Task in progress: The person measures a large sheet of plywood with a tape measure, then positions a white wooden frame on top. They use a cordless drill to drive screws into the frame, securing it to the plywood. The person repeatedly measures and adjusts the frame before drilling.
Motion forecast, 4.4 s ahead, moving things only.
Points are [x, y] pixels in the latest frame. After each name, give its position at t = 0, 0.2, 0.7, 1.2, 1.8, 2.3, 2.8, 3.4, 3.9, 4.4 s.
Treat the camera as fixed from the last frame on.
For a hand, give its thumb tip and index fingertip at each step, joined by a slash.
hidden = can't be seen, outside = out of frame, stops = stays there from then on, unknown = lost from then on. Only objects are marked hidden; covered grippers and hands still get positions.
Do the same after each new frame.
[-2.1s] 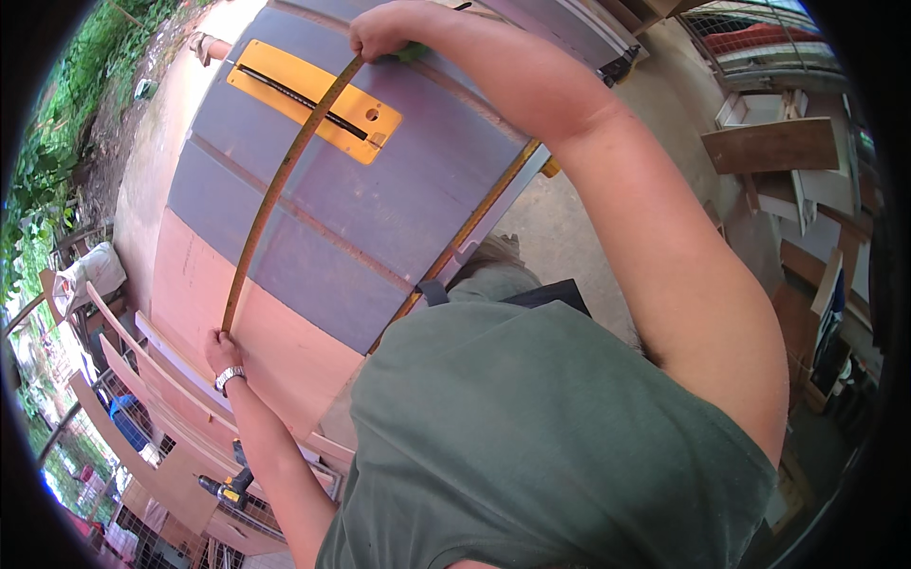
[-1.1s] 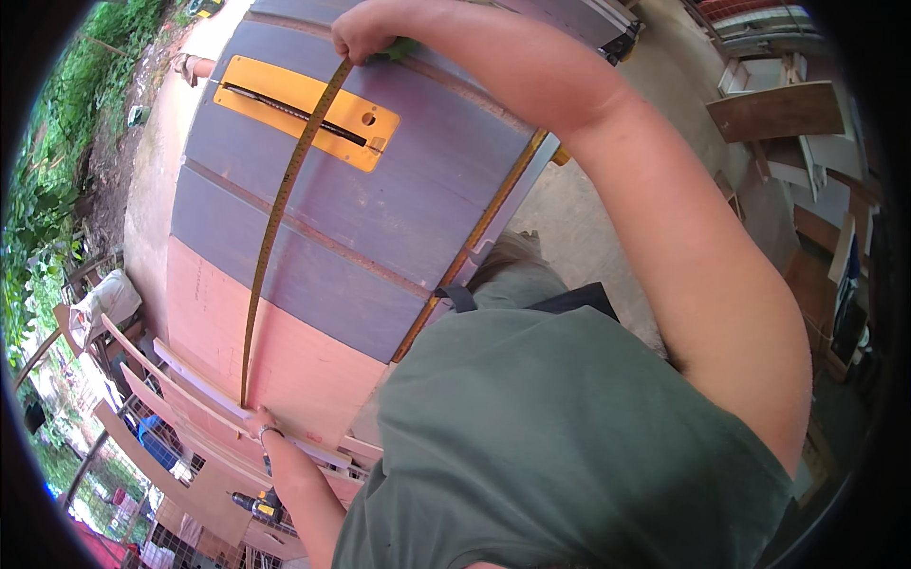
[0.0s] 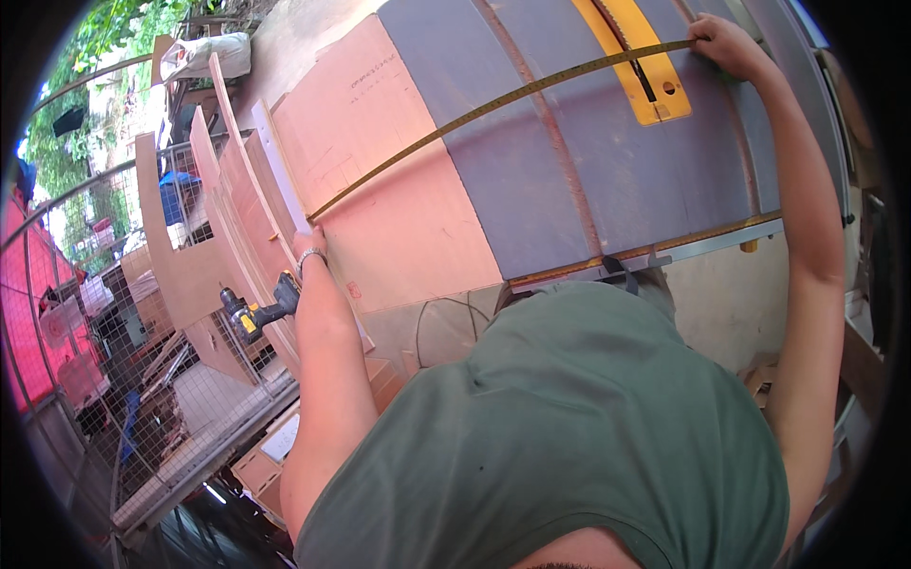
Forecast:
green tape measure: [725, 71] [728, 72] [728, 75] [731, 75] [742, 75] [782, 140] [676, 209] [503, 315] [492, 310] [365, 320]
long white wooden strip: [296, 211] [296, 213] [297, 213] [297, 211] [296, 213] [284, 231] [287, 233] [304, 247] [307, 265] [276, 271]
left hand: [319, 226]/[305, 234] [321, 224]/[306, 232] [319, 226]/[304, 234] [319, 226]/[303, 235] [320, 226]/[306, 233] [337, 224]/[304, 236] [354, 262]/[337, 257] [391, 306]/[369, 296] [388, 333]/[378, 323] [348, 343]/[336, 312]
right hand: [696, 44]/[699, 44] [696, 43]/[701, 42] [698, 46]/[703, 46] [700, 51]/[703, 48] [708, 60]/[710, 60] [755, 118]/[752, 123] [638, 177]/[638, 188] [482, 290]/[481, 290] [475, 293]/[477, 296] [346, 300]/[360, 287]

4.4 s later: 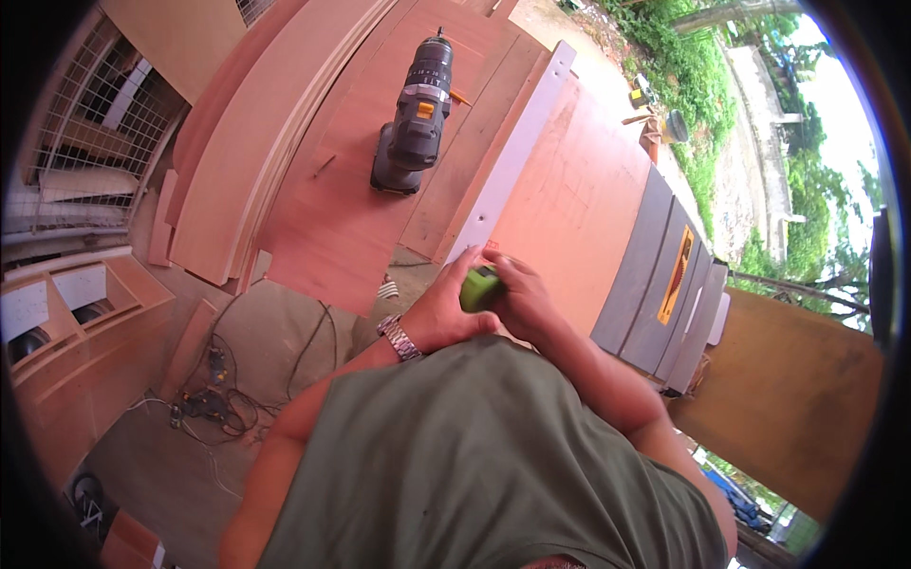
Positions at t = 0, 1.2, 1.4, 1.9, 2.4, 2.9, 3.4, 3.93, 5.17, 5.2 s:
green tape measure: [481, 289] [319, 186] [317, 197] stops
black and yellow cordless drill: [413, 128] [442, 138] [506, 206] [589, 281] [597, 283] [559, 273] [545, 255] [518, 222] [550, 237] [550, 236]
long white wooden strip: [511, 161] [511, 161] [511, 161] [511, 161] [511, 161] [494, 190] stops
left hand: [490, 306]/[470, 254] [349, 174]/[333, 159] [417, 143]/[447, 146] [548, 228]/[547, 225] [572, 235]/[567, 237] [453, 288]/[419, 269] [465, 276]/[442, 278] [475, 278]/[462, 284] [465, 288]/[433, 266] [465, 286]/[432, 258]
right hand: [498, 257]/[484, 251] [415, 169]/[419, 138] [488, 230]/[479, 191] [564, 285]/[559, 268] [577, 285]/[571, 268] [550, 290]/[542, 263] [541, 270]/[534, 245] [561, 240]/[516, 199] [565, 262]/[541, 212] [564, 259]/[541, 210]

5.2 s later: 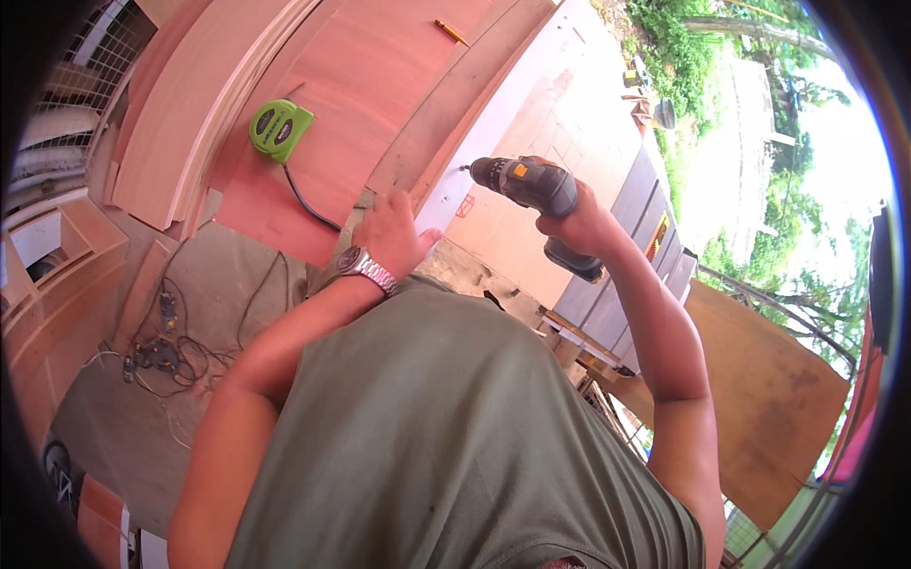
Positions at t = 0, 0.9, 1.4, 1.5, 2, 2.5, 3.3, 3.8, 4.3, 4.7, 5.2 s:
black and yellow cordless drill: [539, 195] [516, 177] [492, 162] [494, 166] [587, 204] [545, 190] [546, 203] [634, 252] [626, 268] stops
long white wooden strip: [478, 142] [484, 128] [482, 128] [483, 127] [497, 117] [498, 112] [497, 113] [496, 112] [509, 86] [577, 48] [692, 96]
left hand: [433, 234]/[400, 201] [470, 198]/[445, 167] [471, 196]/[449, 168] [471, 196]/[448, 168] [464, 195]/[441, 157] [467, 191]/[442, 155] [466, 191]/[444, 153] [463, 185]/[435, 153] [482, 174]/[443, 138] [550, 156]/[510, 113] [629, 201]/[637, 131]
right hand: [547, 221]/[529, 164] [554, 205]/[523, 148] [549, 180]/[508, 140] [552, 183]/[510, 142] [583, 224]/[565, 164] [556, 206]/[529, 150] [571, 215]/[536, 156] [601, 240]/[614, 218] [588, 240]/[620, 240] [557, 284]/[570, 280] [637, 207]/[617, 199]

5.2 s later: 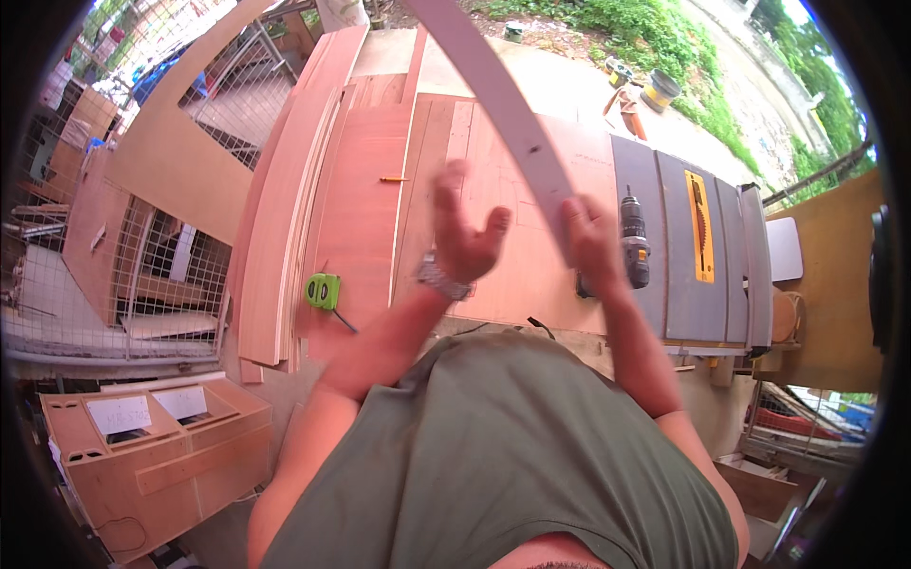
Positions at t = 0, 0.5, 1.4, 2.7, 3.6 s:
long white wooden strip: [497, 92] [432, 187] [422, 208] [452, 205] [450, 201]
left hand: [508, 210]/[467, 164] [302, 185]/[307, 150] [437, 239]/[415, 236] [463, 234]/[434, 219] [459, 233]/[431, 219]
right hand: [568, 202]/[561, 209] [675, 136]/[665, 143] [693, 273]/[690, 267] [590, 342]/[590, 341] [580, 338]/[580, 339]

